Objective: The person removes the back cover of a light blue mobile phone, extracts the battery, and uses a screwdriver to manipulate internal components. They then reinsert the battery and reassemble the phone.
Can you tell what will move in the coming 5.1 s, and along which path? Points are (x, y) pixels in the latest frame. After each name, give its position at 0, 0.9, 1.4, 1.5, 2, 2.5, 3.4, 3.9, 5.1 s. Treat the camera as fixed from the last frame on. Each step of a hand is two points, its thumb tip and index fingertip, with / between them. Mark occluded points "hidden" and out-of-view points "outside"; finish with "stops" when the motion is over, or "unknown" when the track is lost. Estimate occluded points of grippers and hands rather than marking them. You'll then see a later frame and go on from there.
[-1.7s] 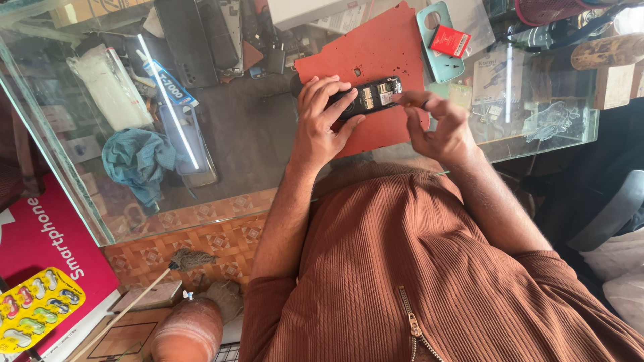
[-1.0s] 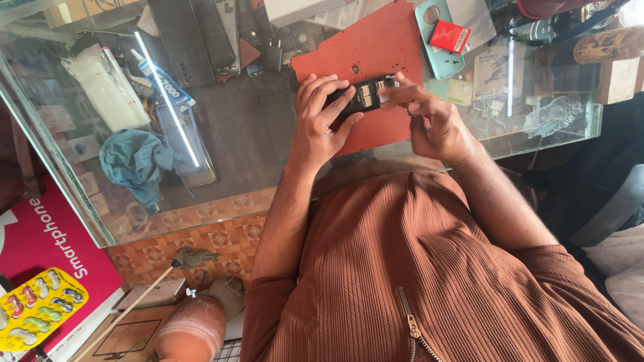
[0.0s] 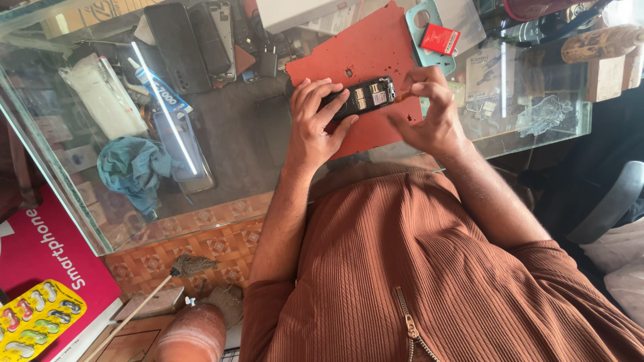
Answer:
orange screwdriver: (406, 96) (480, 47) (479, 51) (457, 57) (413, 68) (404, 73) (412, 66) (408, 72) (416, 61)
right hand: (386, 106)/(414, 85) (458, 58)/(495, 31) (465, 56)/(477, 42) (441, 63)/(473, 39) (401, 76)/(422, 58) (395, 84)/(410, 70) (389, 79)/(414, 59) (392, 79)/(403, 65) (390, 75)/(417, 44)

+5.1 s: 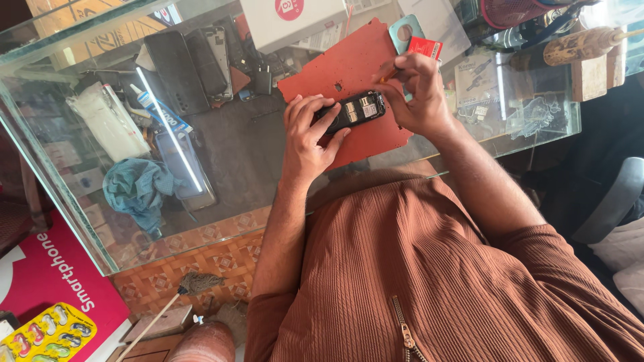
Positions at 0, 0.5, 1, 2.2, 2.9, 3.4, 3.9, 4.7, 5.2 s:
black keypad phone body: (347, 113) (347, 112) (344, 113) (357, 129) (352, 116) (336, 110) (338, 112) (347, 116) (350, 111)
orange screwdriver: (390, 74) (393, 79) (415, 84) (423, 99) stops
light blue phone front cover with keypad: hidden hidden hidden hidden (352, 111) (339, 107) (341, 110) (350, 112) (355, 107)
left hand: (347, 130)/(338, 108) (347, 130)/(339, 108) (341, 130)/(340, 107) (355, 132)/(351, 116) (342, 120)/(311, 85) (346, 112)/(324, 78) (347, 115)/(327, 82) (367, 133)/(345, 83) (369, 133)/(336, 77)
right hand: (376, 87)/(398, 57) (388, 84)/(403, 60) (415, 88)/(413, 79) (383, 123)/(382, 99) (370, 127)/(382, 117) (371, 134)/(355, 112) (370, 134)/(355, 108) (362, 130)/(353, 100) (366, 123)/(354, 97)

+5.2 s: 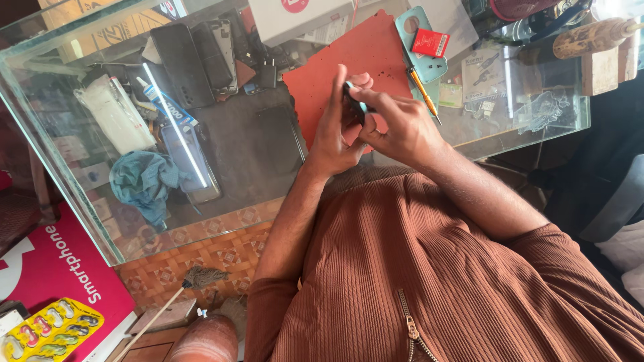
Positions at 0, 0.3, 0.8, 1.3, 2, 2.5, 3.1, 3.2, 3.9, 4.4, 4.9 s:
black keypad phone body: (353, 105) (357, 105) (362, 114) (369, 126) (378, 129) (391, 140) (391, 136) (386, 126) (350, 105) (361, 113) (353, 109)
light blue phone front cover with keypad: (358, 101) (361, 99) (364, 106) (371, 123) (381, 125) (383, 122) (386, 118) (387, 117) (352, 102) (364, 107) (356, 106)
left hand: (373, 127)/(340, 70) (375, 124)/(348, 72) (376, 131)/(357, 84) (378, 133)/(374, 100) (378, 132)/(379, 93) (384, 137)/(395, 105) (383, 129)/(396, 101) (370, 125)/(372, 89) (358, 104)/(333, 68) (376, 120)/(352, 77) (362, 111)/(338, 72)
right hand: (370, 117)/(357, 90) (371, 114)/(364, 94) (376, 123)/(381, 112) (383, 134)/(384, 110) (399, 141)/(382, 111) (404, 144)/(398, 125) (410, 139)/(401, 124) (413, 135)/(403, 123) (382, 135)/(381, 124) (383, 131)/(376, 116) (389, 137)/(374, 118)

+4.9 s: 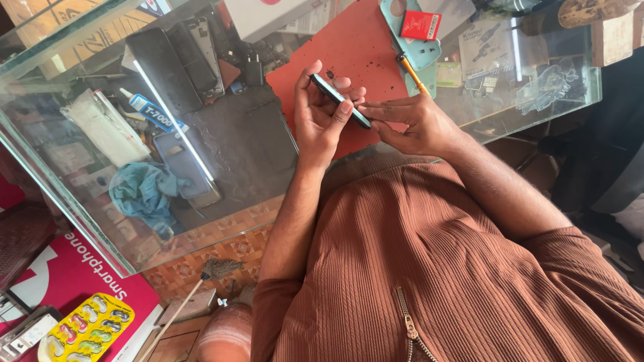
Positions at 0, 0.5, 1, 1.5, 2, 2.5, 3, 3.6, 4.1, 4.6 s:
light blue phone front cover with keypad: (342, 99) (344, 102) (348, 106) (353, 101) (358, 97) (394, 63) (453, 17) hidden hidden hidden
left hand: (349, 103)/(320, 63) (352, 109)/(323, 71) (361, 116)/(333, 76) (366, 113)/(340, 71) (367, 128)/(329, 70) (338, 117)/(324, 66) (339, 111)/(327, 64) stops
right hand: (381, 127)/(362, 109) (374, 131)/(357, 107) (373, 130)/(364, 116) (370, 119)/(366, 108) (367, 110)/(355, 87) (419, 51)/(414, 38) (480, 14)/(473, 1) (422, 28)/(428, 18) (438, 22)/(444, 12) (436, 21)/(437, 15)

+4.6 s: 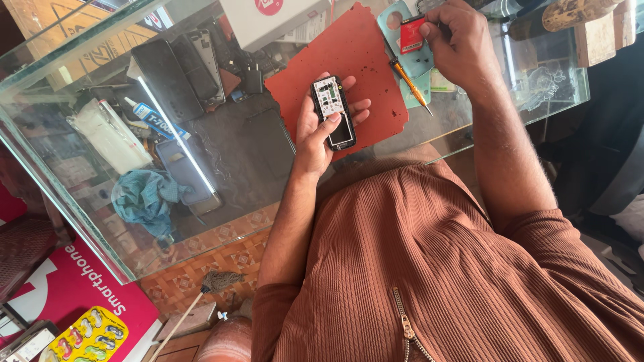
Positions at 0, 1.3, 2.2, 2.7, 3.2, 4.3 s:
black keypad phone body: (333, 113) (348, 127) (333, 123) (343, 126) (345, 127) (325, 116)
orange screwdriver: (412, 85) (412, 85) (409, 86) (420, 121) (404, 131) (402, 146)
red phone battery: (413, 34) (406, 48) stops
left hand: (338, 115)/(327, 72) (363, 130)/(346, 94) (353, 118)/(335, 104) (369, 135)/(336, 93) (369, 133)/(343, 106) (332, 109)/(319, 95)
right hand: (427, 30)/(429, 24) (363, 122)/(360, 125) (411, 100)/(424, 94) (393, 126)/(401, 114) (378, 129)/(388, 122) (377, 145)/(386, 136)

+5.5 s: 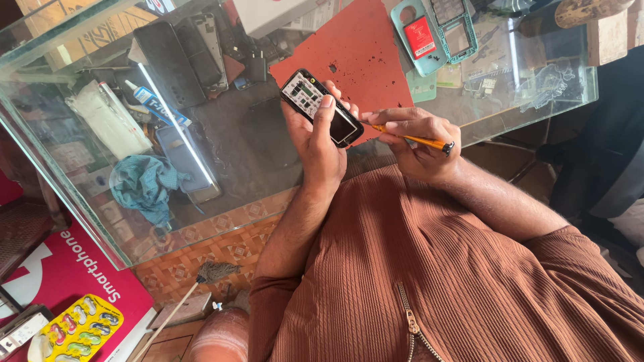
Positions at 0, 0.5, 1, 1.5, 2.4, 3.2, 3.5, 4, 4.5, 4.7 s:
black keypad phone body: (322, 109) (325, 111) (327, 113) (319, 98) (349, 115) (351, 114) (352, 115) (352, 117) (336, 111) (335, 105)
orange screwdriver: (410, 137) (406, 131) (406, 109) (425, 78) (417, 84) (407, 112) (405, 117) (423, 87) (382, 102) (370, 118)
left hand: (328, 99)/(310, 86) (333, 102)/(313, 87) (335, 105)/(319, 85) (294, 96)/(297, 74) (371, 122)/(344, 89) (376, 118)/(345, 89) (376, 118)/(345, 88) (381, 123)/(351, 89) (323, 97)/(332, 61) (306, 96)/(326, 59)
right hand: (380, 135)/(391, 125) (375, 130)/(388, 122) (383, 121)/(389, 110) (410, 89)/(396, 89) (401, 94)/(405, 83) (379, 108)/(393, 100) (377, 104)/(388, 101) (405, 89)/(412, 78) (370, 117)/(373, 104) (357, 134)/(365, 118)

